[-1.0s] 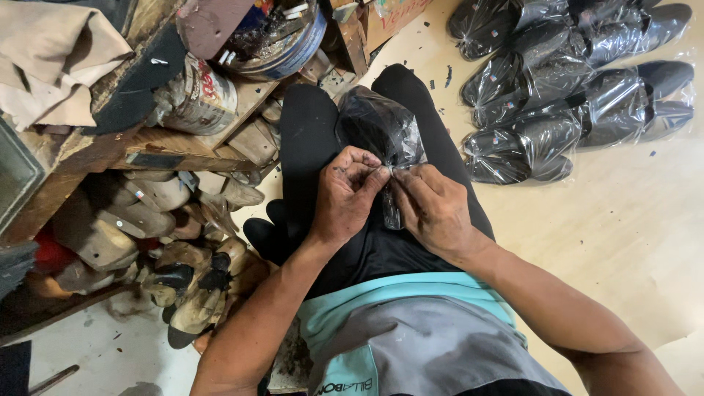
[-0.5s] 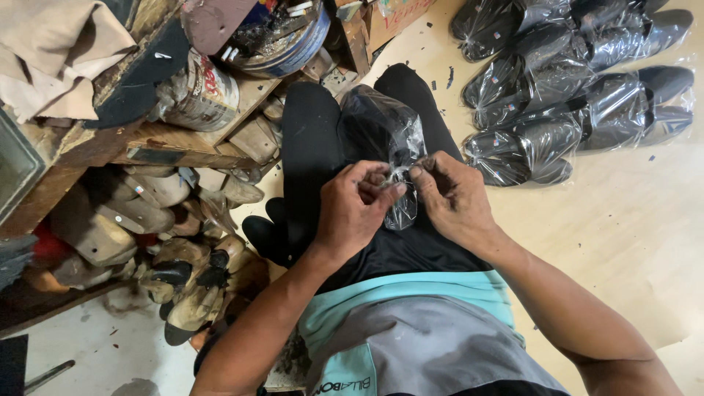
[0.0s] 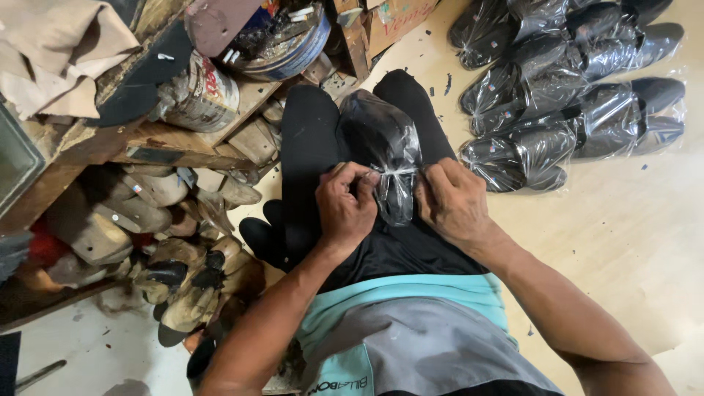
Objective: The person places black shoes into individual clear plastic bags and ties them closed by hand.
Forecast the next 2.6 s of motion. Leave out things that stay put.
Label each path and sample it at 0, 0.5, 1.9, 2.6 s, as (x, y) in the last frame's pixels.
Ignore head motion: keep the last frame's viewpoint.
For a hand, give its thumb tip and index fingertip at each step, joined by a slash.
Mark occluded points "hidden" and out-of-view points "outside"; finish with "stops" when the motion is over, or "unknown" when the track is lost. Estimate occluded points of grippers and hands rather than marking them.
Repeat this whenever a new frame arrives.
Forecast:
left hand: (377, 172)/(376, 183) (386, 187)/(382, 195) (385, 177)/(385, 170) (373, 170)/(376, 167)
right hand: (422, 177)/(428, 185) (402, 185)/(399, 191) (397, 221)/(391, 225) (413, 178)/(416, 180)

